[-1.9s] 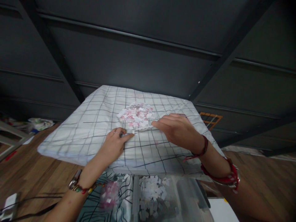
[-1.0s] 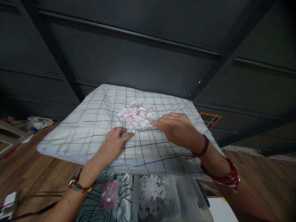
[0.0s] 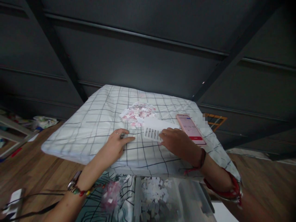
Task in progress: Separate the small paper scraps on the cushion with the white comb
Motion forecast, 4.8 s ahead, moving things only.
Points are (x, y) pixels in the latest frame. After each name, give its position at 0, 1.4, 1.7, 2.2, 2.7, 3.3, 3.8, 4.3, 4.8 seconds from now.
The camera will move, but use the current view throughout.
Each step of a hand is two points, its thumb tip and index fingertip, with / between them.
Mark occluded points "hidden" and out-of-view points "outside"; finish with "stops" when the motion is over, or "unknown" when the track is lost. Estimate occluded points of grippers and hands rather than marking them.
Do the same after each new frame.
left hand: (120, 143)/(135, 139) (119, 145)/(133, 140) (119, 144)/(133, 140) (120, 143)/(134, 140) (124, 141)/(131, 140) (124, 135)/(123, 134) (136, 130)/(135, 128) (146, 125)/(144, 118) (146, 122)/(145, 124)
right hand: (162, 138)/(162, 140) (139, 135)/(136, 136) (142, 134)/(136, 136) (140, 134)/(136, 136) (137, 134)/(137, 137) (134, 134)/(134, 138) (144, 128)/(140, 131) (149, 124)/(146, 125) (151, 133)/(150, 133)

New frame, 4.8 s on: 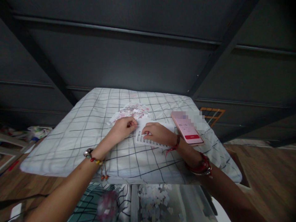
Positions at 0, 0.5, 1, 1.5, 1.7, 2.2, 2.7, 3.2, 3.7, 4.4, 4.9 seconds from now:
left hand: (137, 126)/(137, 128) (141, 129)/(140, 132) (140, 127)/(140, 132) (140, 127)/(140, 132) (140, 127)/(140, 133) (138, 131)/(138, 133) (137, 130)/(136, 132) (140, 126)/(139, 133) (133, 125)/(132, 130) (129, 124)/(129, 127) (128, 123)/(128, 127)
right hand: (144, 137)/(143, 137) (143, 126)/(142, 130) (142, 127)/(140, 131) (141, 125)/(141, 128) (141, 125)/(141, 128) (137, 131)/(138, 131) (141, 126)/(138, 129) (142, 125)/(140, 128) (144, 123)/(142, 126) (142, 126)/(135, 123) (155, 145)/(153, 141)

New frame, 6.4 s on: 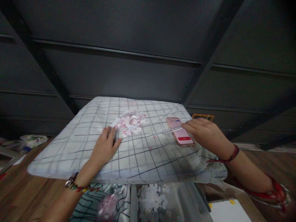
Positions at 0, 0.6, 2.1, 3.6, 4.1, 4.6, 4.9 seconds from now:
white plastic comb: (173, 129) (191, 135) (186, 149) (158, 130) (148, 138) (148, 138) (148, 140)
left hand: (120, 139)/(116, 128) (126, 142)/(122, 129) (124, 141)/(119, 129) (117, 139)/(114, 129) (115, 140)/(112, 129) (112, 140)/(109, 129) (112, 140)/(110, 129)
right hand: (190, 128)/(183, 130) (208, 140)/(196, 136) (202, 156)/(186, 154) (173, 133)/(165, 129) (163, 141)/(153, 138) (162, 130)/(153, 134) (160, 131)/(153, 136)

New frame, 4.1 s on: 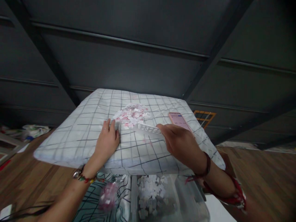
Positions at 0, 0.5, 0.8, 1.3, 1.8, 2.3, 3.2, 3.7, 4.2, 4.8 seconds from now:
white plastic comb: (151, 129) (150, 129) (150, 132) (166, 134) (145, 143) (136, 149) (146, 141) (146, 116) (148, 118) (149, 122)
left hand: (117, 131)/(114, 121) (113, 131)/(111, 121) (114, 131)/(112, 121) (114, 132)/(113, 121) (99, 133)/(94, 127) (97, 134)/(94, 128) (95, 136)/(94, 129) (118, 125)/(112, 117) (117, 128)/(115, 121) (117, 128)/(115, 121)
right hand: (166, 132)/(155, 130) (165, 122)/(155, 126) (162, 124)/(155, 128) (179, 137)/(171, 133) (157, 145)/(151, 146) (146, 154)/(143, 160) (157, 134)/(153, 138) (161, 113)/(152, 113) (162, 115)/(153, 116) (164, 117)/(155, 118)

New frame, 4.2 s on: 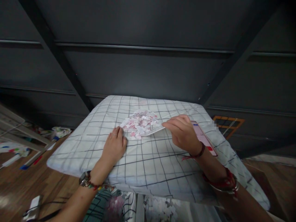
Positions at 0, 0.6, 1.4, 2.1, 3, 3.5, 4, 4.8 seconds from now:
white plastic comb: (156, 131) (157, 135) (157, 134) (157, 133) (157, 132) (160, 130) (163, 128) (168, 126)
right hand: (173, 127)/(162, 128) (175, 130)/(164, 131) (176, 131)/(164, 132) (178, 128)/(167, 130) (175, 130)/(165, 130) (178, 129)/(168, 129) (181, 126)/(172, 126) (183, 124)/(173, 123)

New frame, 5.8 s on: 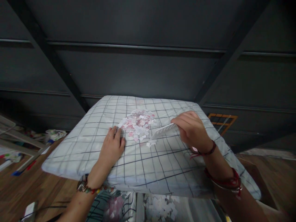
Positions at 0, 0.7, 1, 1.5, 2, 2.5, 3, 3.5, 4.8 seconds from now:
white plastic comb: (165, 130) (162, 130) (166, 130) (156, 131) (161, 132) (166, 136) (161, 138) (159, 139) (159, 133)
right hand: (179, 125)/(169, 125) (179, 125)/(169, 127) (183, 126)/(174, 126) (174, 126)/(165, 127) (178, 129)/(169, 130) (184, 131)/(174, 132) (180, 132)/(169, 134) (177, 134)/(165, 136) (177, 129)/(168, 131)

